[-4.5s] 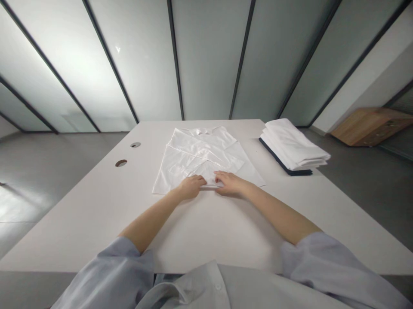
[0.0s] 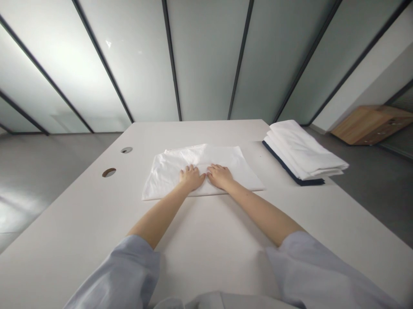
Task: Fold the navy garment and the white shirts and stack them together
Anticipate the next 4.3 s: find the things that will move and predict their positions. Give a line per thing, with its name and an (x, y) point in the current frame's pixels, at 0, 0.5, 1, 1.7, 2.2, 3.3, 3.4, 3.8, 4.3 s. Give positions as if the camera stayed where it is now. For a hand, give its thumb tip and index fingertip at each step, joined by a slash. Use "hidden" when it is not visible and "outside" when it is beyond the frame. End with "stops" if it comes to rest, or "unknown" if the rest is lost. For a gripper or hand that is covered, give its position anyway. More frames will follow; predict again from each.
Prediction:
white shirt: (202, 167) (205, 158) (205, 158) (205, 160) (206, 161) (198, 155) (195, 154) (201, 169) (211, 179)
left hand: (205, 173)/(197, 170) (206, 169)/(202, 166) (204, 170)/(204, 163) (182, 169)/(174, 162) (174, 171)/(167, 165) (190, 175)/(181, 164) (191, 173)/(180, 164) (224, 194)/(211, 188) (201, 172)/(195, 163)
right hand: (208, 172)/(207, 171) (212, 163)/(210, 161) (207, 169)/(205, 165) (223, 168)/(229, 160) (234, 169)/(238, 163) (235, 170)/(234, 164) (235, 170)/(233, 165) (234, 169)/(231, 165) (224, 175)/(223, 167)

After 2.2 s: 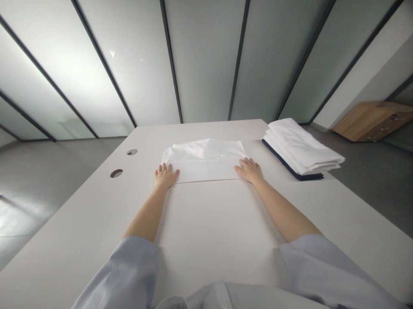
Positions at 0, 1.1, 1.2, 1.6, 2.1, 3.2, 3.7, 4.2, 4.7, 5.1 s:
white shirt: (207, 160) (200, 155) (196, 154) (203, 167) (212, 177) (212, 179) (211, 181) (210, 184) (209, 175) (208, 136)
left hand: (177, 171)/(170, 166) (192, 174)/(184, 165) (194, 172)/(182, 164) (226, 191)/(213, 186) (203, 171)/(196, 163) (189, 167)/(183, 154) (189, 166)/(189, 160) (190, 172)/(190, 163) (188, 168)/(187, 165) (183, 126)/(182, 123)
right hand: (235, 167)/(238, 162) (236, 168)/(234, 163) (236, 168)/(234, 163) (234, 167)/(232, 164) (225, 173)/(224, 166) (232, 166)/(233, 159) (234, 170)/(229, 159) (234, 173)/(227, 164) (233, 168)/(228, 165) (236, 126)/(234, 123)

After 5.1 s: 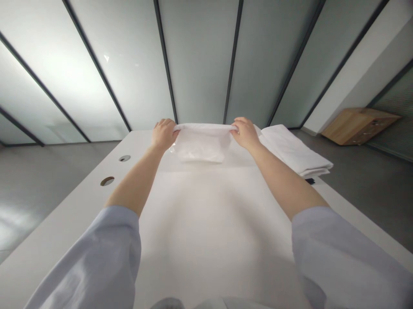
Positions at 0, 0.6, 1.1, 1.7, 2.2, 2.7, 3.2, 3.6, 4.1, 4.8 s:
white shirt: (203, 142) (204, 164) (204, 164) (203, 164) (203, 165) (207, 166) (204, 168) (204, 168) (204, 167) (204, 172)
left hand: (178, 132)/(177, 129) (179, 180)/(184, 173) (177, 182)/(182, 171) (171, 178)/(173, 168) (185, 179)/(176, 163) (182, 183)/(185, 172) (180, 182)/(183, 173) (179, 179)/(181, 174) (180, 176)/(179, 173) (177, 171)/(176, 171)
right hand: (231, 132)/(229, 129) (229, 178)/(224, 174) (230, 179)/(223, 171) (230, 179)/(224, 170) (230, 179)/(225, 172) (233, 173)/(234, 173) (228, 180)/(224, 171) (227, 181)/(227, 178) (228, 176)/(225, 175) (230, 170)/(229, 167)

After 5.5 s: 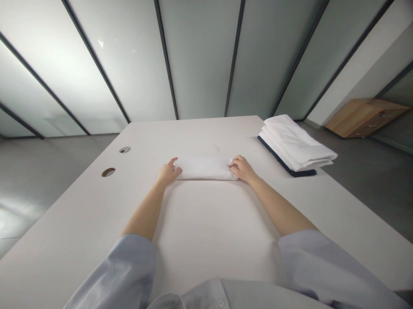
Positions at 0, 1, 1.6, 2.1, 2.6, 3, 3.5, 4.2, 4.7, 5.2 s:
white shirt: (204, 168) (205, 169) (202, 169) (203, 168) (204, 170) (205, 173) (210, 176) (254, 159) (296, 128) (293, 136)
left hand: (178, 169)/(177, 159) (204, 165)/(202, 159) (187, 165)/(180, 157) (172, 161)/(173, 158) (172, 161)/(174, 161) (171, 161)/(173, 161) (172, 161)/(174, 161) (176, 164)/(176, 162) stops
right hand: (231, 168)/(229, 168) (209, 164)/(210, 161) (215, 162)/(214, 161) (214, 163)/(218, 163) (204, 164)/(212, 163) (205, 165)/(213, 164) (209, 169)/(213, 167) (256, 150)/(261, 150) (304, 117)/(312, 118) (298, 131)/(308, 132)

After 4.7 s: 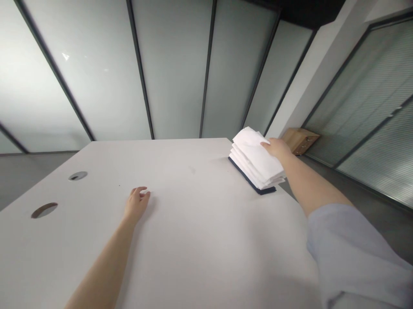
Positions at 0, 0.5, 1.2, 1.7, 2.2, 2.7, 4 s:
white shirt: (257, 152) (256, 158) (262, 159) stops
left hand: (148, 192)/(148, 190) (149, 193)/(148, 190) (154, 197)/(153, 189) (161, 199)/(153, 188) (168, 203)/(154, 190) stops
right hand: (261, 144)/(266, 144) (259, 154)/(266, 155) (207, 179)/(206, 174) (194, 194)/(196, 185) (191, 197)/(198, 184) unknown

